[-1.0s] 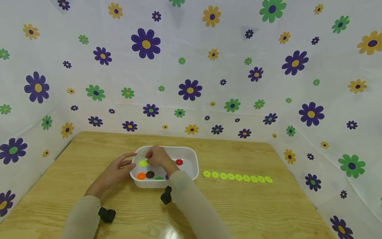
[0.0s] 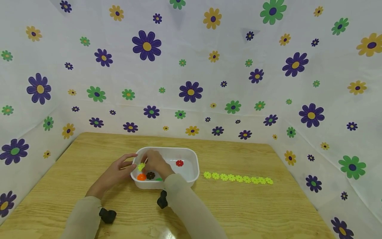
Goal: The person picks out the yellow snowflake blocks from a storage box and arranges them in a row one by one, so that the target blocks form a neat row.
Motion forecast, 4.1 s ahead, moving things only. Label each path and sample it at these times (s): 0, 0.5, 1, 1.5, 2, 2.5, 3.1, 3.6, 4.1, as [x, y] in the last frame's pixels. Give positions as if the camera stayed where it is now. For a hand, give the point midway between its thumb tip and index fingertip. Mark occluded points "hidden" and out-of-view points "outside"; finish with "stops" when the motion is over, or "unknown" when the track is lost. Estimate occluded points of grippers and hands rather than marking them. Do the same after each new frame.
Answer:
yellow snowflake block: [141, 167] [145, 165] [154, 162] [168, 158] [184, 157] [199, 159] [227, 161] [248, 164] [266, 170]
right hand: [145, 167] [148, 162] [156, 158] [170, 154] [185, 154] [200, 154] [226, 156] [248, 161] [265, 166]

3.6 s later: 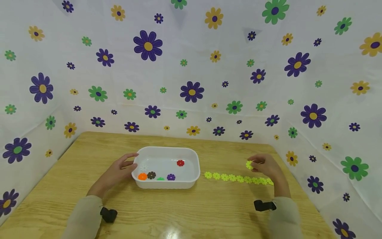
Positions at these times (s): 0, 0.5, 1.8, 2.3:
yellow snowflake block: [249, 165] [267, 170] [279, 181] [279, 181]
right hand: [249, 161] [267, 166] [280, 178] [279, 179]

